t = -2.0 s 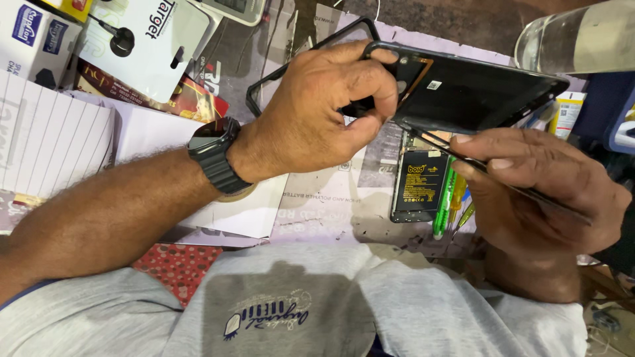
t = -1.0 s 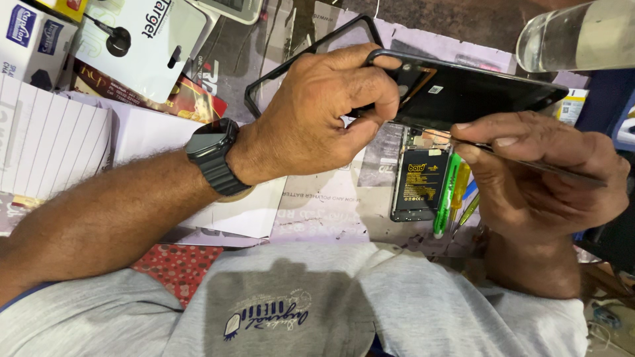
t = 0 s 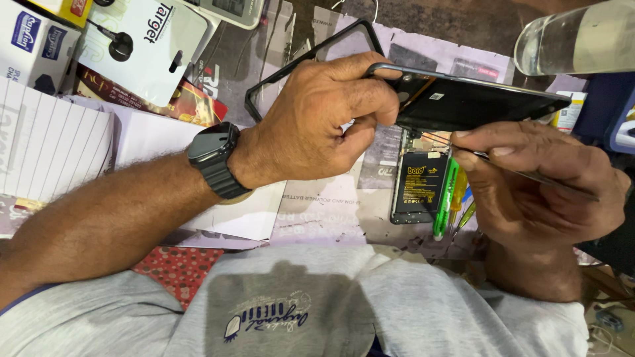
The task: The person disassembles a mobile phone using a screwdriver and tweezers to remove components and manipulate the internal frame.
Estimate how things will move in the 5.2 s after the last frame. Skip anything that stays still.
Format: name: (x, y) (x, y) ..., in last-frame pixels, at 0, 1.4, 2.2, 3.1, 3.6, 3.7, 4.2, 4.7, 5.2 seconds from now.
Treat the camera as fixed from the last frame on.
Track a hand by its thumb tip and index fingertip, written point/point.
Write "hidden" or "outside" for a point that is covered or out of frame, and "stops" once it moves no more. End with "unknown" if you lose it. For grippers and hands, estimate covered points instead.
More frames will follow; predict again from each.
black phone back cover: (464, 101) (465, 74) (461, 69) (463, 72) (466, 81) (467, 80) (461, 78) (467, 79) (474, 83)
metal tweezers: (499, 163) (491, 178) (498, 169) hidden hidden hidden hidden (507, 175) (507, 176)
left hand: (365, 115)/(380, 118) (377, 99)/(370, 100) (374, 93)/(368, 99) (377, 99)/(370, 99) (382, 104)/(377, 108) (382, 104)/(377, 108) (361, 103)/(370, 107) (352, 101)/(372, 100) (355, 99)/(377, 101)
right hand: (468, 155)/(504, 143) (462, 165)/(503, 165) (471, 162)/(505, 158) (384, 157)/(404, 105) (389, 144)/(405, 109) (390, 143)/(406, 109) (439, 135)/(429, 123) (533, 174)/(530, 163) (510, 174)/(525, 167)

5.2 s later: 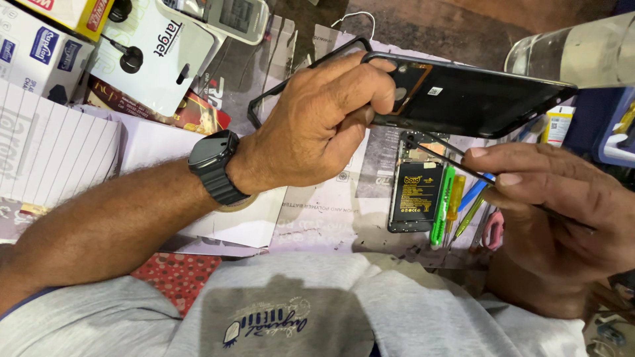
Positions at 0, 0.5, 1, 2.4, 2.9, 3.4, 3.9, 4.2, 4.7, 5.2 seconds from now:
black phone back cover: (464, 96) (465, 99) (467, 106) (466, 108) (468, 107) (474, 110) (479, 111) (479, 109) stops
metal tweezers: (498, 183) (497, 185) (490, 185) (498, 181) (499, 179) (501, 183) (497, 208) (497, 203) (496, 190) (497, 190)
right hand: (501, 182)/(515, 176) (502, 182)/(510, 175) (497, 189)/(506, 179) (505, 186)/(515, 171) (504, 177)/(512, 168) (509, 195)/(523, 175) (504, 223)/(518, 206) (496, 219)/(508, 200) (493, 203)/(510, 183) (497, 202)/(509, 181)

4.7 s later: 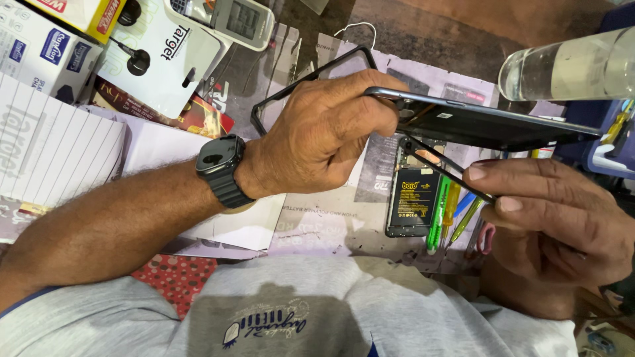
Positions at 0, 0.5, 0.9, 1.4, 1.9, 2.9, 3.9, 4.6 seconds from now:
black phone back cover: (476, 121) (474, 119) (472, 120) (474, 118) (461, 93) (450, 63) (436, 74) (445, 88)
metal tweezers: (493, 199) (494, 199) (492, 191) (494, 186) (457, 200) (454, 207) (448, 200) (474, 174)
left hand: (357, 127)/(379, 128) (357, 124)/(377, 128) (358, 126)/(378, 126) (359, 126)/(379, 125) (357, 119)/(377, 111) (347, 100)/(365, 91) (347, 104)/(362, 95) (346, 116)/(370, 104)
right hand: (491, 212)/(507, 193) (494, 211)/(506, 191) (496, 199)/(507, 182) (499, 193)/(514, 179) (474, 232)/(485, 222) (449, 225)/(453, 212) (421, 187)/(447, 183) (450, 165)/(467, 158)

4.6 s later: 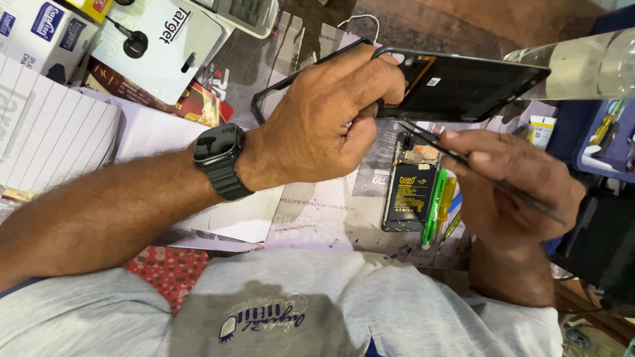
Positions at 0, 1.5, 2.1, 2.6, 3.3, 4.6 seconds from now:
black phone back cover: (456, 85) (465, 99) (468, 102) (467, 103) (471, 101) (454, 78)
metal tweezers: (480, 171) (489, 178) (491, 180) (490, 183) (485, 179) (440, 193)
left hand: (356, 111)/(382, 99) (361, 115)/(389, 111) (366, 113)/(387, 112) (364, 118)/(392, 112) (364, 117)/(389, 113) (362, 96)/(378, 84)
right hand: (456, 161)/(474, 154) (456, 172)/(481, 152) (456, 175)/(483, 157) (459, 179)/(485, 163) (448, 173)/(479, 162) (424, 197)/(441, 194)

